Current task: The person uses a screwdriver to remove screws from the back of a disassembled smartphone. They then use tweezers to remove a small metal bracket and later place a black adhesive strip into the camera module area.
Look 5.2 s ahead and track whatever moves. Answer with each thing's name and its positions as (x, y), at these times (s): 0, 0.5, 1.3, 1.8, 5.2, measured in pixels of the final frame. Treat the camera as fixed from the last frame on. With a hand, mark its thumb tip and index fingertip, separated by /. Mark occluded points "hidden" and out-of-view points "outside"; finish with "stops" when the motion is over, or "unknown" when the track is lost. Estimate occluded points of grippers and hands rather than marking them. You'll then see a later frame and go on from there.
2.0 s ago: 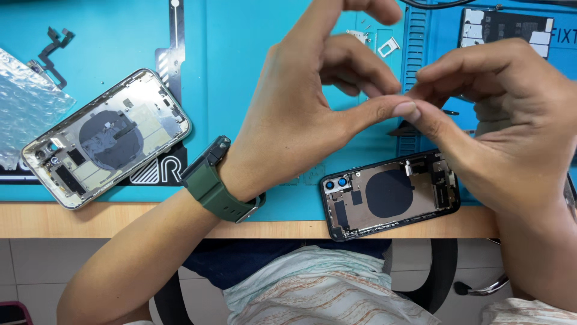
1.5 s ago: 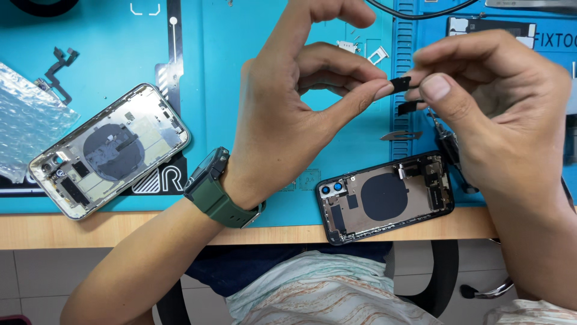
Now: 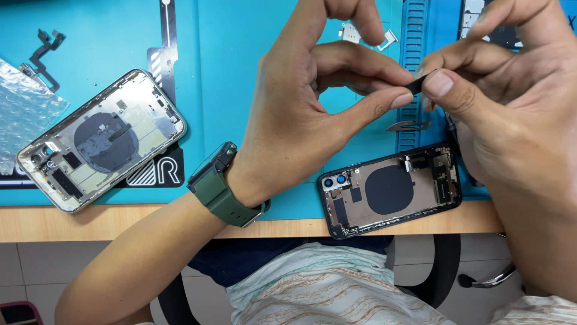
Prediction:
black flex cable: (418, 85) (422, 64) (416, 80) (416, 69) hidden
left hand: (410, 94)/(375, 41) (398, 73)/(361, 27) (407, 95)/(383, 30) (396, 88)/(360, 27) unknown
right hand: (429, 75)/(479, 33) (449, 49)/(487, 11) (415, 77)/(463, 36) (435, 59)/(457, 31) (392, 208)/(393, 202)

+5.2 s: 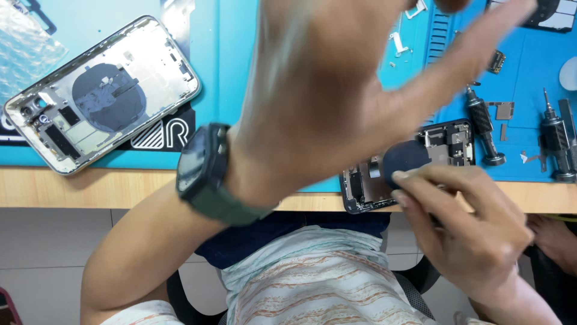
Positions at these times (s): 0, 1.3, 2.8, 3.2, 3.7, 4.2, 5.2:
right hand: (409, 183)/(409, 177) (370, 175)/(376, 156) (370, 171)/(377, 169) stops

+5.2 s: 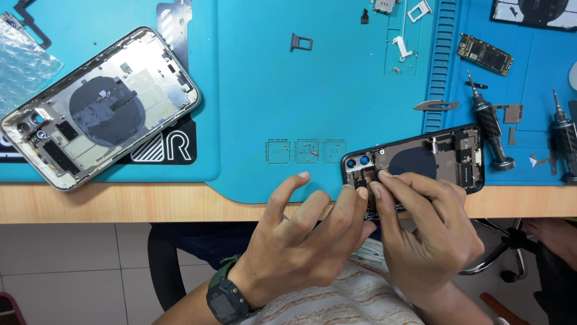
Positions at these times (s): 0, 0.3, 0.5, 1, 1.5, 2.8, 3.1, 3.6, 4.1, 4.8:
right hand: (375, 178)/(385, 174) (379, 181)/(388, 180) (381, 181)/(388, 181) (380, 177)/(388, 181) (379, 179)/(389, 185) (380, 178)/(391, 181) (383, 175)/(386, 165) (381, 175)/(380, 167) (380, 174)/(388, 167) (376, 178)/(389, 176)

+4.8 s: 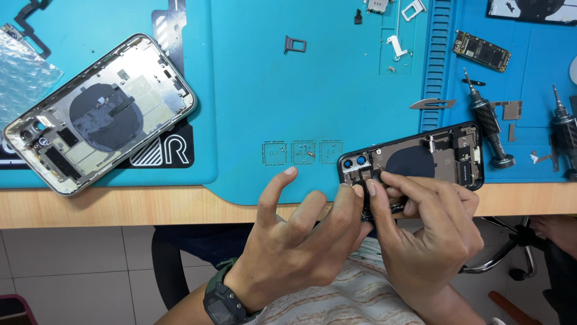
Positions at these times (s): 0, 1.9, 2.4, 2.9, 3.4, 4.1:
left hand: (368, 222)/(359, 188) (356, 230)/(334, 195) (366, 237)/(335, 184) (353, 206)/(351, 209) (363, 212)/(361, 182) (249, 166)/(241, 176)
right hand: (373, 178)/(385, 176) (518, 283)/(523, 302) (537, 279)/(526, 293) (503, 224)/(506, 200) (479, 181)/(480, 181) (514, 174)/(514, 167)

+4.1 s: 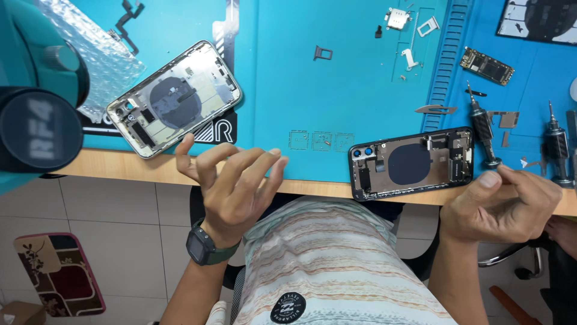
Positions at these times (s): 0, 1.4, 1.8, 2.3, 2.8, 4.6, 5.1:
black phone housing: (410, 164) (410, 164) (412, 164) (421, 158) (426, 152) stops
dark precision screwdriver: (482, 128) (482, 128) (482, 128) (482, 128) (482, 128) (516, 112) (516, 110)
left hand: (283, 150)/(278, 158) (286, 144)/(271, 155) (286, 143)/(265, 139) (291, 146)/(268, 138) (273, 136)/(263, 143) unknown
right hand: (495, 176)/(501, 171) (449, 183)/(500, 160) (397, 200)/(420, 135) (404, 192)/(442, 126) (434, 198)/(494, 139) (527, 150)/(542, 138) (527, 148)/(542, 137)

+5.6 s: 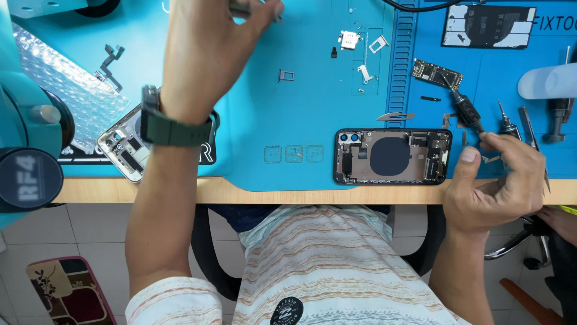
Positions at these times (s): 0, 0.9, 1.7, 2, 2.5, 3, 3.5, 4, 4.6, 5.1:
right hand: (472, 148)/(488, 136) (369, 155)/(371, 156) (354, 153)/(346, 158) (351, 153)/(345, 155) (352, 152)/(346, 155) (348, 151)/(341, 152) (340, 155)/(345, 154) (354, 170)/(354, 171) (388, 173)/(352, 173) (407, 181)/(366, 168)

